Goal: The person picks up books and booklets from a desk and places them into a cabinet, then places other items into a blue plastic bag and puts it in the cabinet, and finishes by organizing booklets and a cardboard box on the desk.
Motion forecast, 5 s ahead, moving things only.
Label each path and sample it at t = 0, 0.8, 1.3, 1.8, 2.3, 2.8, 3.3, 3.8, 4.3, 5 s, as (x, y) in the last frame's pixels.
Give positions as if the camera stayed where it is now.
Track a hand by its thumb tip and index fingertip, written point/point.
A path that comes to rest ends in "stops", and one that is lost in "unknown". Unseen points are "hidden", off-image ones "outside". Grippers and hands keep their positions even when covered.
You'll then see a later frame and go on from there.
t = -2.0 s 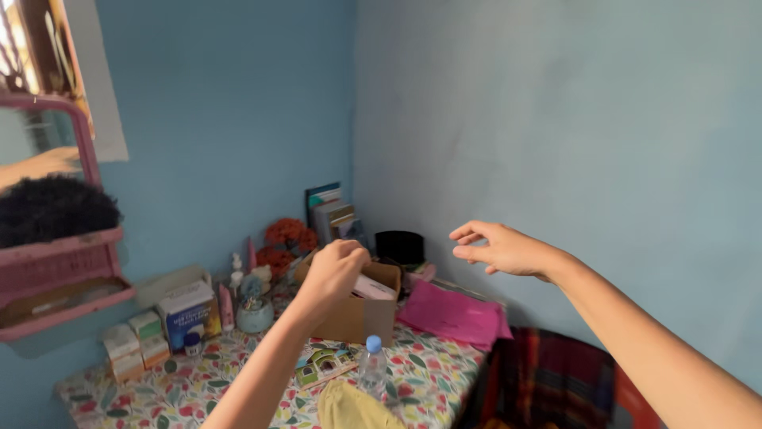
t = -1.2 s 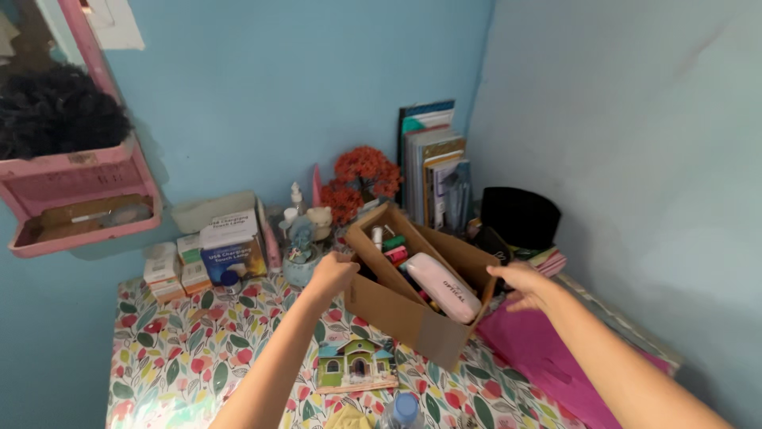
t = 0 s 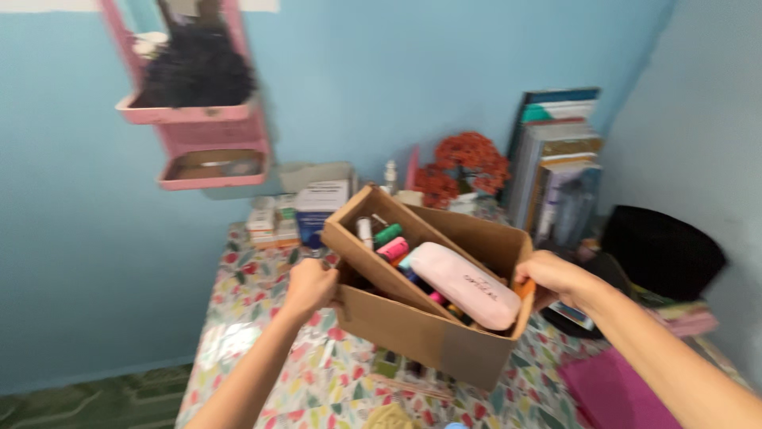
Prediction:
open cardboard box: (426, 296) (252, 316) (239, 313) stops
wooden tray with thread spools and pink case: (417, 262) (235, 300) (221, 288) (218, 295) (206, 297) (218, 290) (268, 259) stops
green house-shaped card: (411, 373) (411, 373) (408, 352) (373, 234) (285, 257) hidden hidden hidden hidden hidden
black velvet cap: (658, 253) (658, 253) (658, 253) (658, 253) (658, 253) (658, 253) (658, 253) (658, 253) (659, 242) (688, 270)
pile of black pouches with remote: (589, 298) (589, 298) (589, 298) (589, 298) (589, 298) (589, 298) (589, 298) (589, 298) (593, 254) (569, 278)
left hand: (329, 273)/(331, 284) (161, 360)/(164, 371) (326, 290)/(311, 262) (322, 290)/(293, 265) (317, 293)/(269, 258) (320, 290)/(266, 255) (451, 236)/(411, 197) (539, 221)/(523, 206) (567, 277)/(557, 254) (571, 299)/(557, 274)
right hand: (519, 273)/(517, 280) (331, 266)/(328, 260) (398, 355)/(385, 312) (384, 207)/(383, 196) (274, 231)/(269, 223) (308, 256)/(308, 246) (536, 221)/(530, 217) (589, 202)/(588, 195) (588, 244)/(602, 212) (567, 265)/(572, 260)

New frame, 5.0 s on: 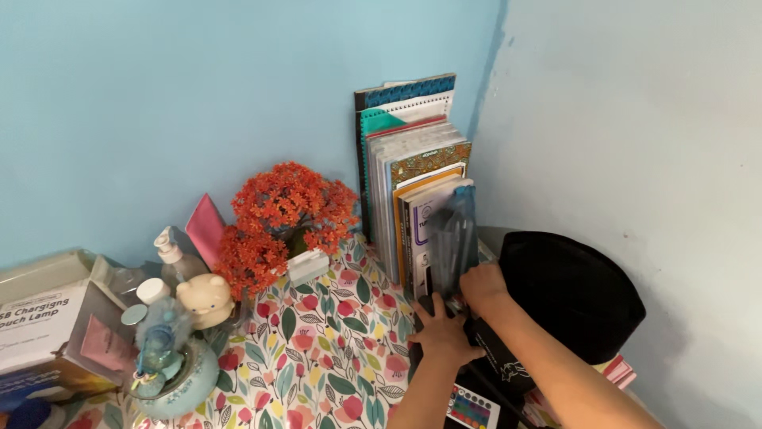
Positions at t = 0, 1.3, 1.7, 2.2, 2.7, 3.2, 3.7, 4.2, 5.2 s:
pile of black pouches with remote: (476, 369) (500, 410) (473, 393) stops
translucent blue plastic pouch: (451, 242) (451, 242) (454, 241) (455, 241) (372, 303) (267, 409) hidden hidden hidden
small dark booklet: hidden hidden hidden hidden hidden (433, 285) (433, 285) (438, 248) (388, 243)
left hand: (484, 357)/(461, 316) outside/(454, 376) (451, 297)/(429, 278) (432, 263)/(425, 241) (343, 294)/(317, 261) (249, 402)/(222, 374) (381, 284)/(362, 248) (425, 264)/(423, 230) (377, 249)/(376, 243)
right hand: (472, 299)/(476, 289) (500, 326)/(500, 326) (479, 252)/(475, 233) (459, 219)/(475, 200) (367, 260)/(371, 267) (276, 381)/(283, 377) (410, 248)/(411, 224) (451, 251)/(442, 234) (437, 207)/(419, 174)

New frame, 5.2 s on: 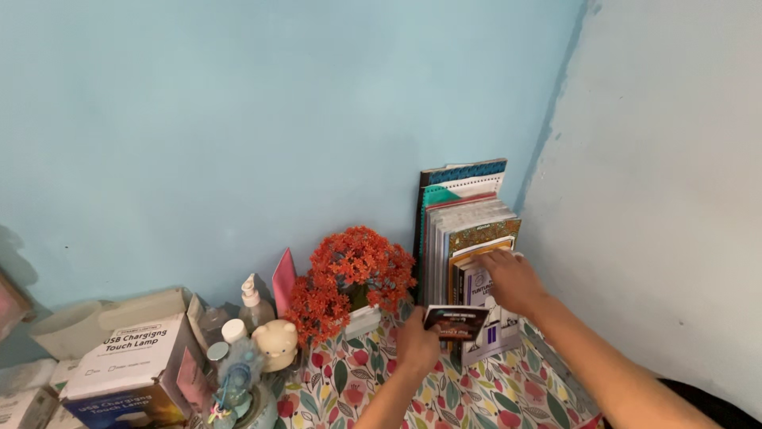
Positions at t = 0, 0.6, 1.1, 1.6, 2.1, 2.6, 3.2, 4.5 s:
small dark booklet: (455, 323) (457, 318) (476, 334) (450, 374) outside outside outside outside
white and purple prayer book: (491, 307) (495, 314) (503, 330) (503, 373) outside outside outside outside
stack of books with grey illustrated cover: (464, 286) (466, 287) (475, 303) (485, 364) outside outside hidden hidden
left hand: (435, 325)/(434, 319) (439, 320)/(436, 316) (452, 329)/(447, 320) (424, 347)/(420, 337) outside/(336, 418) outside outside outside
right hand: (494, 287)/(477, 254) (494, 292)/(480, 255) (503, 310)/(487, 261) (504, 351)/(500, 312) outside/(366, 400) outside outside outside

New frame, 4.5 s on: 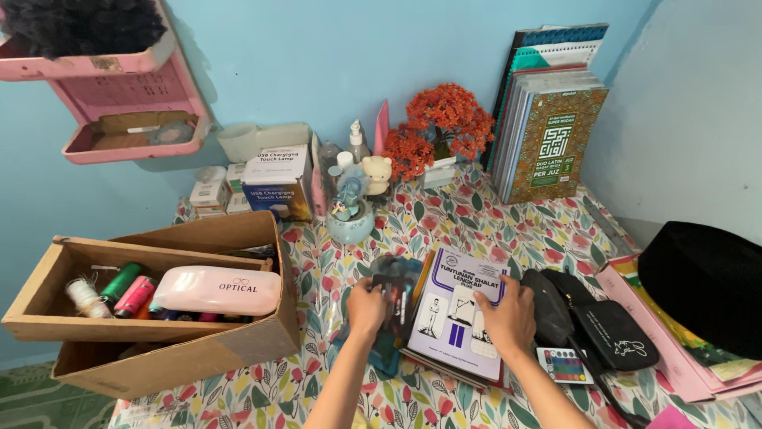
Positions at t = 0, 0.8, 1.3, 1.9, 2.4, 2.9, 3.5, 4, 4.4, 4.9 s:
small dark booklet: (393, 304) (367, 310) stops
white and purple prayer book: (460, 312) (461, 296) (431, 274) (418, 280) (414, 284) (403, 267) (438, 265) (455, 259) (472, 270) (480, 241)
black Dark Psychology book: hidden (450, 353) (450, 353) (463, 328) (465, 319) (459, 315) (490, 283) (486, 254) (483, 231) (491, 189)
left hand: (377, 284)/(377, 281) (412, 287)/(401, 267) (403, 272)/(404, 266) (389, 281)/(391, 274) (386, 283)/(386, 276) (373, 272)/(378, 267) (407, 267)/(408, 256) (432, 270)/(421, 249) (445, 280)/(434, 257) (446, 262)/(437, 233)
right hand: (476, 295)/(504, 278) (484, 269)/(497, 246) (480, 244)/(481, 239) (465, 304)/(499, 272) (460, 298)/(487, 274) (475, 287)/(493, 269) (490, 249)/(486, 237) (478, 241)/(475, 232) (491, 267)/(490, 251) (494, 251)/(499, 237)

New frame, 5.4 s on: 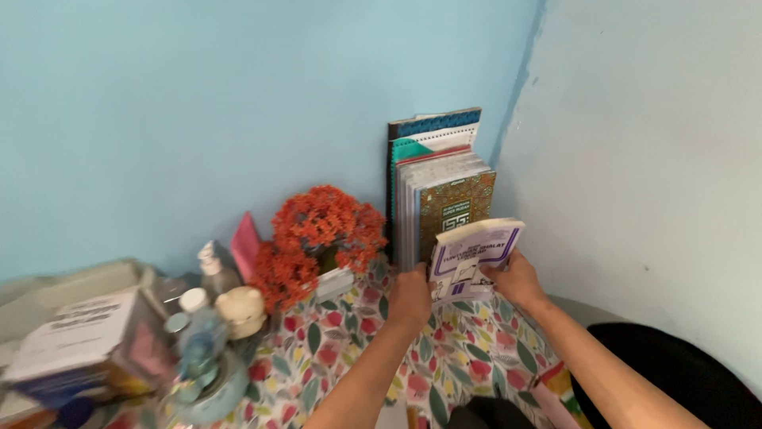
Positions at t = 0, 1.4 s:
white and purple prayer book: (473, 262) (448, 264)
left hand: (432, 284)/(427, 275) outside
right hand: (484, 268)/(493, 257) outside

